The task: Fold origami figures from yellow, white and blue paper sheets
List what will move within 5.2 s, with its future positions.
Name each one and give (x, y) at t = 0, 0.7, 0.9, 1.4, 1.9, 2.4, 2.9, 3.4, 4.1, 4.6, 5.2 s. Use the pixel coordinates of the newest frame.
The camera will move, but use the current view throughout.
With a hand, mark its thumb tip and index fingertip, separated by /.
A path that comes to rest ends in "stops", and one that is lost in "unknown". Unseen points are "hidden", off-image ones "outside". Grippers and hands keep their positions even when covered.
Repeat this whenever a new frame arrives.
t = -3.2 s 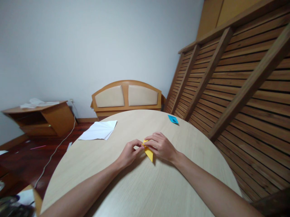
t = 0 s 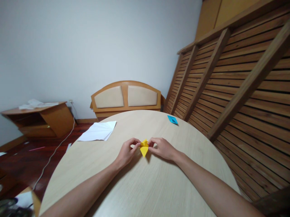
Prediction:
yellow origami crane: (144, 148) (168, 124) (178, 125) (179, 124) (179, 123) (159, 129) (140, 143) (142, 144) (177, 122) (178, 125) (177, 125)
left hand: (141, 143)/(142, 145) (141, 150)/(142, 145) (141, 150)/(142, 146) (140, 150)/(142, 146) (140, 150)/(141, 147) (139, 147)/(140, 141) (138, 142)/(141, 140) (137, 147)/(142, 148) (140, 150)/(143, 148) stops
right hand: (149, 148)/(147, 148) (171, 126)/(172, 128) (180, 126)/(180, 126) (179, 127)/(181, 126) (180, 127)/(181, 126) (162, 129)/(161, 129) (144, 143)/(141, 143) (145, 141)/(144, 143) (180, 123)/(181, 125) (180, 125)/(181, 125) (180, 122)/(183, 124)

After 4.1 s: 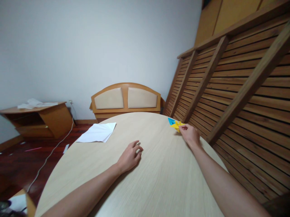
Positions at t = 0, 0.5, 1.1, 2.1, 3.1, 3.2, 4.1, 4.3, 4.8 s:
white paper sheet: (97, 133) (97, 133) (97, 133) (127, 144) (144, 157) (143, 158) (141, 154) (141, 153) (139, 153)
left hand: (140, 153)/(143, 151) (140, 153)/(143, 151) (139, 153)/(142, 149) (141, 155)/(142, 153) (140, 155)/(141, 145) (140, 155)/(140, 145) (137, 151)/(138, 141) (140, 153)/(140, 143) (137, 152)/(137, 143)
right hand: (180, 127)/(181, 128) (180, 129)/(181, 129) (180, 126)/(183, 128) (150, 147)/(148, 140) (142, 153)/(140, 144) (144, 151)/(143, 142) unknown

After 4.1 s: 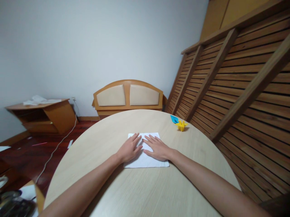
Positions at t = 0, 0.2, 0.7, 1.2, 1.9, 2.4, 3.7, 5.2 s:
white paper sheet: (145, 149) (145, 149) (142, 148) (142, 144) (142, 139) (141, 138) (144, 138) (145, 143)
left hand: (141, 147)/(141, 137) (143, 149)/(143, 139) (140, 148)/(140, 139) (145, 153)/(144, 141) (145, 156)/(147, 151) (141, 150)/(143, 152) (142, 149)/(146, 148) (144, 152)/(144, 143)

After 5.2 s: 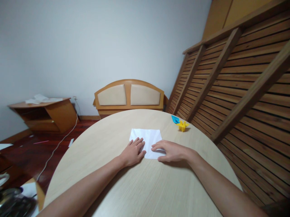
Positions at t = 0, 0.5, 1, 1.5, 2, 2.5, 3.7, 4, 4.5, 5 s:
left hand: (146, 152)/(145, 143) (146, 157)/(146, 144) (145, 160)/(147, 143) (147, 160)/(149, 142) (147, 156)/(152, 145) (147, 155)/(150, 144) (147, 156)/(150, 145) (146, 154)/(149, 151) (145, 152)/(147, 153) (142, 152)/(145, 152)
right hand: (159, 161)/(151, 151) (165, 151)/(157, 148) (161, 150)/(157, 151) (154, 144)/(153, 139) (151, 149)/(150, 139) (154, 145)/(156, 134) (151, 149)/(147, 144) (154, 147)/(150, 145) (152, 158)/(149, 152) (153, 153)/(150, 152)

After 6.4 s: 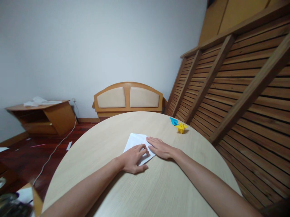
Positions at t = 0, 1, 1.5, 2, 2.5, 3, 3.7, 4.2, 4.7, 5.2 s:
white paper sheet: (139, 147) (139, 147) (139, 148) (139, 149) (139, 145) (140, 142) (140, 142) (140, 140) (144, 141) (145, 141)
left hand: (148, 169)/(150, 156) (146, 170)/(150, 156) (142, 164)/(151, 152) (145, 171)/(150, 155) (142, 166)/(148, 156) (140, 157)/(145, 154) (139, 148)/(141, 145) (144, 154)/(147, 153) (139, 145)/(140, 142) (141, 148)/(141, 140)
right hand: (148, 146)/(145, 140) (162, 155)/(154, 149) (151, 179)/(142, 165) (158, 149)/(157, 150) (151, 156)/(147, 147) (150, 152)/(147, 151) (151, 149)/(148, 147) (151, 149)/(147, 149) (149, 163)/(146, 159) (147, 167)/(142, 157)

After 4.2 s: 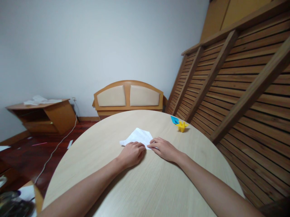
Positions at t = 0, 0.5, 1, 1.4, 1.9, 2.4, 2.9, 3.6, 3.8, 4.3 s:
white paper sheet: (140, 139) (144, 140) (145, 140) (145, 139) (144, 141) (147, 146) stops
left hand: (143, 153)/(147, 152) (139, 144)/(140, 141) (141, 146)/(141, 138) (140, 146)/(139, 136) (144, 154)/(142, 140) (144, 161)/(149, 149) (143, 160)/(149, 150) (144, 160)/(152, 155) (144, 161)/(151, 154) (145, 161)/(148, 155)
right hand: (151, 148)/(147, 148) (149, 162)/(146, 158) (147, 166)/(141, 156) (148, 167)/(141, 156) (154, 159)/(147, 157) (158, 156)/(149, 154) (162, 152)/(152, 151) (156, 149)/(152, 150) (152, 150)/(149, 147) (151, 152)/(146, 139)

